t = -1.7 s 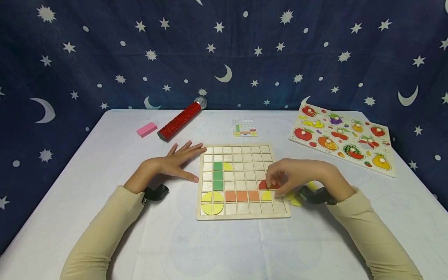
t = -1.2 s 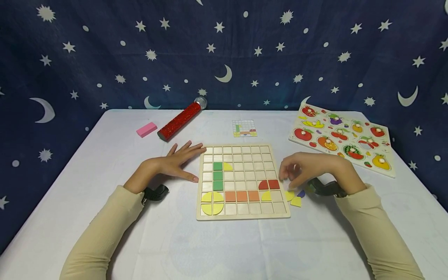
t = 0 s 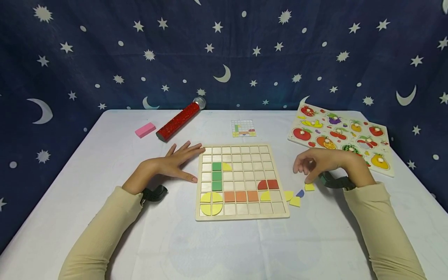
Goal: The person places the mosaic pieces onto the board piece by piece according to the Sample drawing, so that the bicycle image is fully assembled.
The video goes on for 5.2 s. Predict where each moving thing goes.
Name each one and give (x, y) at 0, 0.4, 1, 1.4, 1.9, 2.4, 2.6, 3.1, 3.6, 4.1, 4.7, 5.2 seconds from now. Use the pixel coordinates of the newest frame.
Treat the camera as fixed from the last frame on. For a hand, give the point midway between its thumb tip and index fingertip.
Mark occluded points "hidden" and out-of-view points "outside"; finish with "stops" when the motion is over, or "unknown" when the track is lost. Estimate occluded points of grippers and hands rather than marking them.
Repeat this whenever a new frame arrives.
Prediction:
yellow quarter-circle mosaic piece: (309, 187) (304, 183) (294, 174) (288, 172) (286, 173) (280, 181) (277, 186) (275, 194) stops
yellow quarter-circle mosaic piece: (288, 195) (288, 195) (288, 195) (288, 195) (288, 195) (288, 195) (288, 195) (289, 195) (289, 195) (289, 195) (287, 177) (284, 173)
right hand: (303, 178) (301, 176) (296, 177) (289, 174) (288, 176) (281, 185) (279, 191) (278, 197) (279, 196) (289, 193) (289, 178) (286, 176)

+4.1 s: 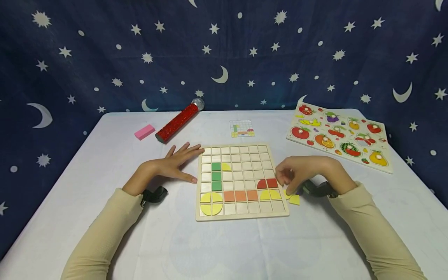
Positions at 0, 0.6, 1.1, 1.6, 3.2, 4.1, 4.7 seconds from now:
yellow quarter-circle mosaic piece: (288, 194) (285, 176) (283, 172) (283, 172) (266, 204) stops
right hand: (288, 191) (288, 177) (285, 175) (284, 175) (267, 209) (272, 198) (288, 199)

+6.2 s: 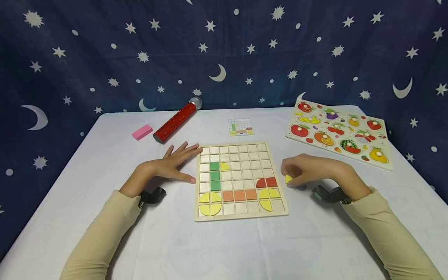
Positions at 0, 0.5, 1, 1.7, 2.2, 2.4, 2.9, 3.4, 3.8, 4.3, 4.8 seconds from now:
yellow quarter-circle mosaic piece: (288, 179) (289, 181) (286, 183) (286, 183) (281, 191) (279, 197) (277, 203) stops
small blue mosaic piece: (302, 187) (302, 187) (302, 187) (302, 187) (302, 187) (302, 187) (302, 187) (302, 187) (302, 187) (294, 182) (288, 177)
right hand: (289, 184) (292, 184) (288, 186) (287, 186) (283, 195) (280, 202) (280, 206) (282, 195) (296, 188) (296, 186) (290, 182)

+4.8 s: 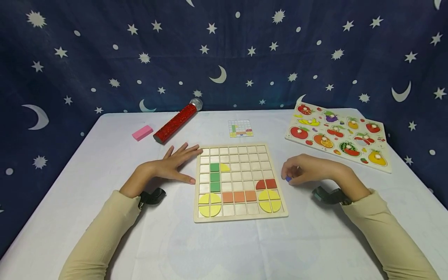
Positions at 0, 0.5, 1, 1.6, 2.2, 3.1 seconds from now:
small blue mosaic piece: (288, 179) (285, 177) (277, 181) (254, 198) (243, 206) hidden
right hand: (289, 184) (286, 182) (277, 186) (254, 204) (246, 211) unknown

